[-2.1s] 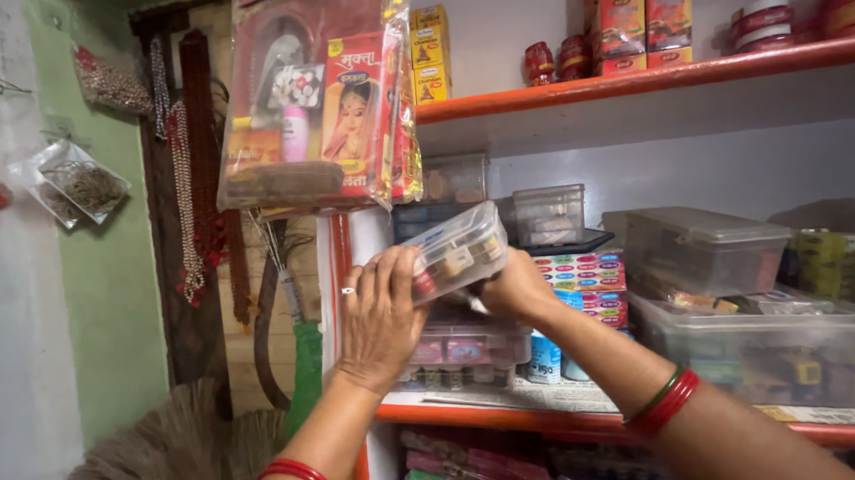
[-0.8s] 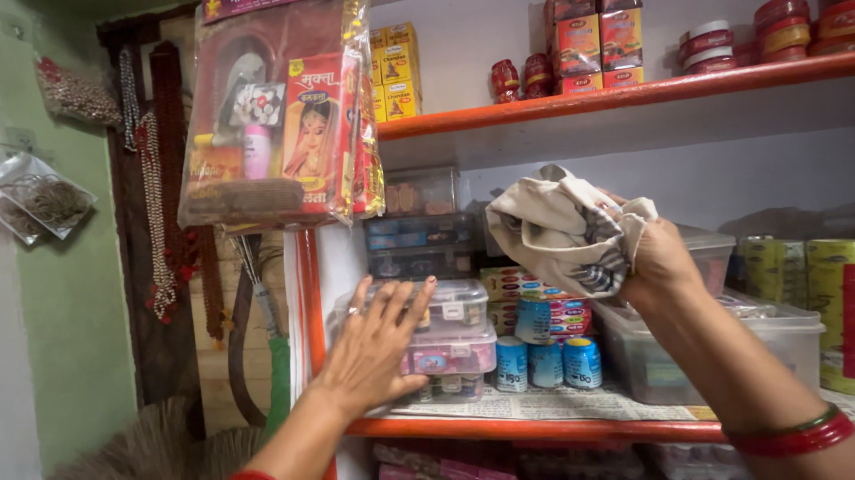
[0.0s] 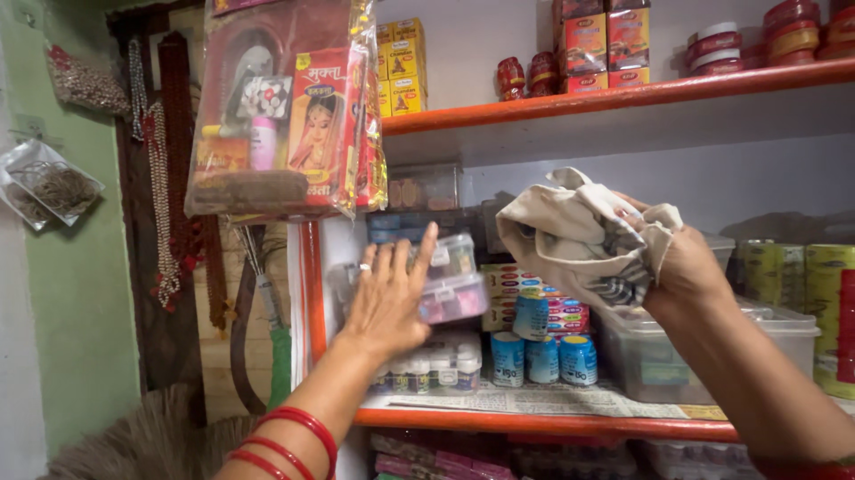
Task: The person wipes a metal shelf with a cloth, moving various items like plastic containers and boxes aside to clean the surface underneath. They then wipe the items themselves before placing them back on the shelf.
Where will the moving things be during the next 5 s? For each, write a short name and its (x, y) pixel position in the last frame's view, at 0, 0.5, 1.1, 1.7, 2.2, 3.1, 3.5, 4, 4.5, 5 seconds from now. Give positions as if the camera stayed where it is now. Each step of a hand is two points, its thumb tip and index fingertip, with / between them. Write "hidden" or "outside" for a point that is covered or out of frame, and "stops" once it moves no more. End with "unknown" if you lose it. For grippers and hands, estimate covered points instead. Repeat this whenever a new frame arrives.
cream cloth with blue stripes: (583, 240) (541, 285) (431, 356) (430, 354) (451, 347) (554, 370) (544, 372) (561, 312) (666, 261) (671, 265)
flat clear box of assorted small jars: (421, 263) (407, 224) (403, 214) (404, 226) (412, 225) (413, 290) (412, 296) (388, 300) stops
flat clear box of pink packets: (430, 303) (427, 261) (434, 245) (427, 258) (431, 262) (422, 330) (420, 340) (387, 343) stops
left hand: (417, 320)/(429, 222) (426, 279)/(416, 175) (440, 276)/(381, 175) (439, 285)/(386, 189) (433, 287)/(395, 189) (408, 348)/(440, 258) (406, 364)/(437, 270) (487, 282)/(461, 247) (467, 279)/(449, 258) (497, 258)/(472, 241)
right hand: (626, 207)/(604, 195) (579, 273)/(561, 271) (417, 376)/(432, 312) (420, 375)/(398, 338) (402, 398)/(385, 374) (558, 446)/(545, 420) (545, 432)/(538, 407) (561, 387)/(563, 365) (661, 339)/(634, 303) (662, 343)/(620, 302)

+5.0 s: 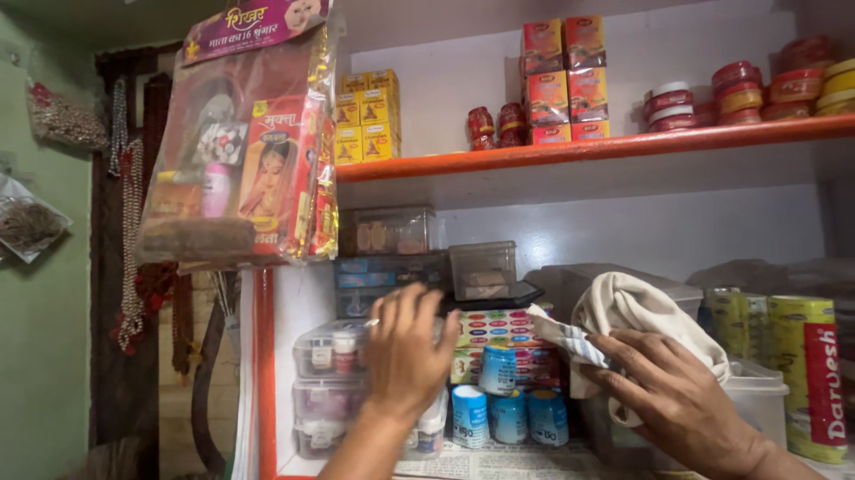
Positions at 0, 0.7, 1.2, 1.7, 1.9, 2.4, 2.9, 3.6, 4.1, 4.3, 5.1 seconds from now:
cream cloth with blue stripes: (631, 323) (650, 320) (651, 326) (651, 324) (652, 326) (637, 324) (626, 321) (625, 320) (623, 320) (625, 319) (533, 345)
clear box of white rolls: (482, 272) (493, 261) (471, 273) (388, 297) (390, 297) (381, 297) (369, 297) (338, 305) (342, 303) (342, 302) (352, 301)
left hand: (457, 311)/(433, 292) (533, 261)/(471, 227) (529, 300)/(467, 239) (452, 308)/(416, 256) (451, 305)/(414, 261) (443, 289)/(412, 259) (437, 274)/(418, 266) (419, 263)/(406, 258) (413, 272)/(399, 264) (416, 274)/(400, 263) (556, 354)/(526, 291)
right hand: (626, 405)/(581, 361) (620, 402)/(594, 360) (619, 398)/(599, 363) (621, 400)/(599, 364) (618, 397)/(594, 365) (617, 408)/(581, 364) (613, 403)/(580, 356) (614, 407)/(574, 359) (612, 405)/(571, 358) (604, 405)/(566, 356) (522, 363)/(533, 320)

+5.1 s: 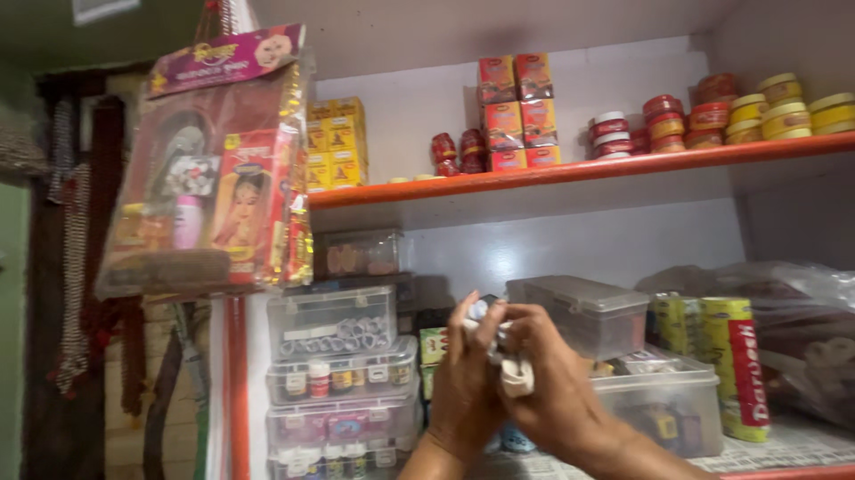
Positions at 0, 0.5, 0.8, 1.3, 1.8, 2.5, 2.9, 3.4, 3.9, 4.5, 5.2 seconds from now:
cream cloth with blue stripes: (505, 353) (475, 369) (479, 382) (465, 368) (391, 338) (384, 311) (543, 278) (576, 295) (566, 298) stops
long translucent grey lidded box: (581, 312) (578, 310) (580, 298) (440, 248) (362, 250) (340, 259) stops
left hand: (526, 360)/(496, 303) (460, 352)/(433, 314) (461, 367)/(441, 325) (447, 354)/(418, 307) (402, 329)/(370, 294) (393, 292)/(334, 255) (517, 304)/(501, 228) (591, 290)/(565, 258) (585, 300)/(562, 274) (580, 299)/(557, 274) (578, 301)/(559, 286)
right hand: (496, 370)/(505, 330) (570, 322)/(597, 262) (588, 295)/(624, 263) (470, 239)/(494, 228) (357, 244)/(396, 239) (396, 349)/(394, 268) (542, 273)/(539, 228) (571, 332)/(564, 301) (564, 335)/(557, 319) (570, 338)/(569, 308) (581, 347)/(574, 294)

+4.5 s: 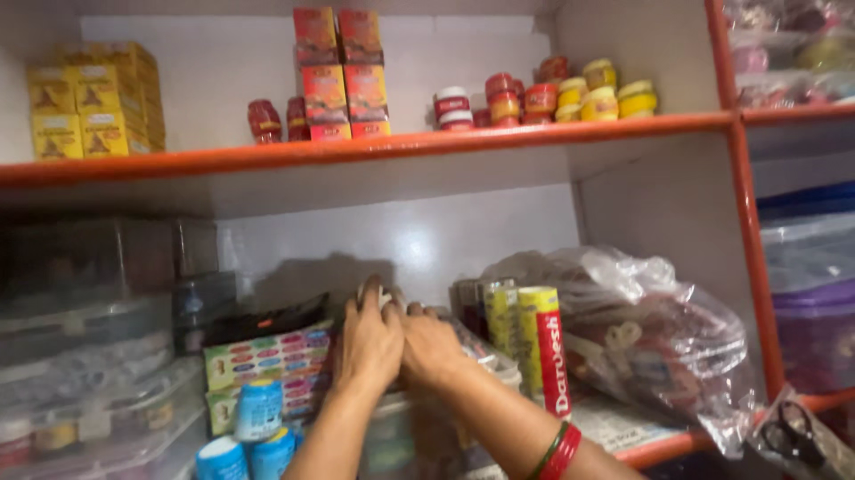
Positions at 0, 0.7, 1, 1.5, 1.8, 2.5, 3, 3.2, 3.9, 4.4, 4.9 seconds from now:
cream cloth with blue stripes: (387, 299) (390, 301) (382, 301) (387, 295) (381, 279) (418, 395) outside outside outside outside outside
left hand: (391, 299)/(373, 270) (392, 301)/(379, 283) (390, 302)/(377, 281) (386, 311)/(379, 277) (374, 297)/(368, 264) (426, 462)/(408, 396) outside outside outside outside outside
right hand: (390, 341)/(394, 307) (401, 349)/(399, 291) (390, 351)/(396, 295) (388, 341)/(389, 289) (386, 317)/(381, 277) (447, 460)/(421, 408) outside outside outside outside outside

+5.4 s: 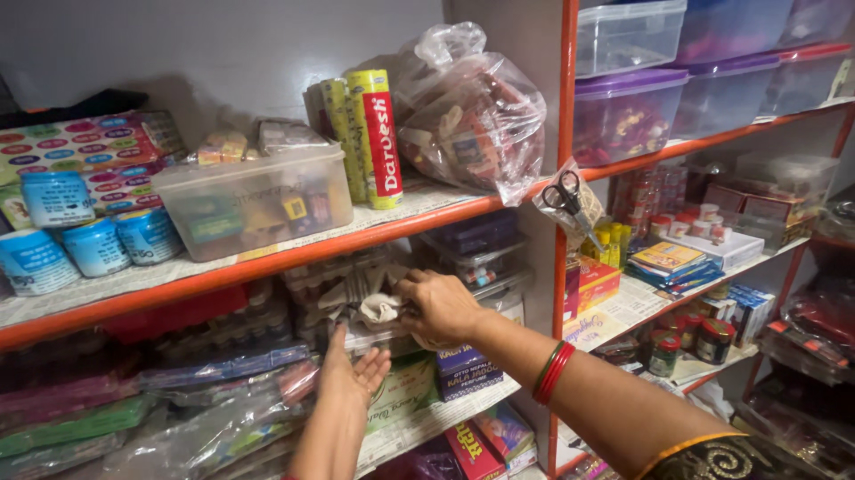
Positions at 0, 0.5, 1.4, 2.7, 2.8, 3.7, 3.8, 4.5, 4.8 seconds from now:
cream cloth with blue stripes: (366, 296) (353, 295) (200, 185) (146, 26) (159, 36) (274, 67) (255, 66) (279, 63) (268, 18)
clear box of white-capped bottles: (377, 336) (375, 341) (294, 297) (183, 125) (183, 128) (182, 107) (196, 130) (179, 105) (204, 93)
left hand: (342, 324)/(363, 345) (343, 337)/(355, 342) (162, 296)/(199, 265) (112, 81)/(128, 90) (114, 89)/(127, 92) (123, 96)/(134, 91) (129, 96)/(134, 99) (110, 96)/(133, 96) (93, 90)/(135, 96)
right hand: (403, 324)/(401, 296) (402, 326)/(399, 297) (288, 244)/(268, 192) (94, 73)/(73, 48) (111, 79)/(93, 53) (178, 81)/(171, 66) (139, 89)/(124, 66) (182, 69)/(164, 47) outside

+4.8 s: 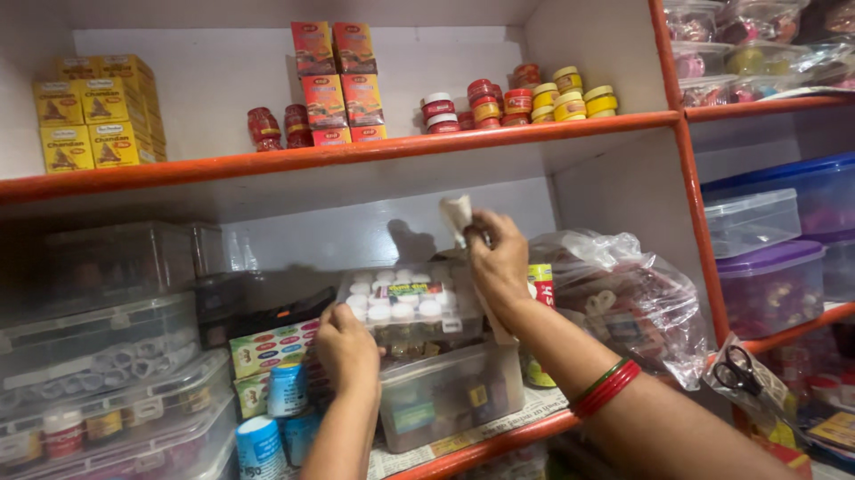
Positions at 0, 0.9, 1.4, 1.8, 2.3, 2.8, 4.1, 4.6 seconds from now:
cream cloth with blue stripes: (470, 247) (460, 328) (481, 296) (478, 292) (473, 274) stops
clear box of white-capped bottles: (407, 300) (447, 243) (412, 280) (402, 293) (400, 299) (412, 304) (432, 311) (434, 306)
left hand: (339, 308)/(356, 306) (383, 274)/(404, 275) (356, 291)/(347, 284) (351, 294)/(338, 291) (390, 306)/(337, 291) (398, 327)/(374, 301) (407, 324)/(386, 310) (396, 299)/(373, 292)
right hand: (471, 229)/(470, 217) (446, 258)/(424, 267) (482, 236)/(482, 231) (445, 285)/(444, 260) (450, 312)/(438, 282) (459, 301)/(451, 280) (471, 300)/(464, 283) (477, 300)/(473, 265)

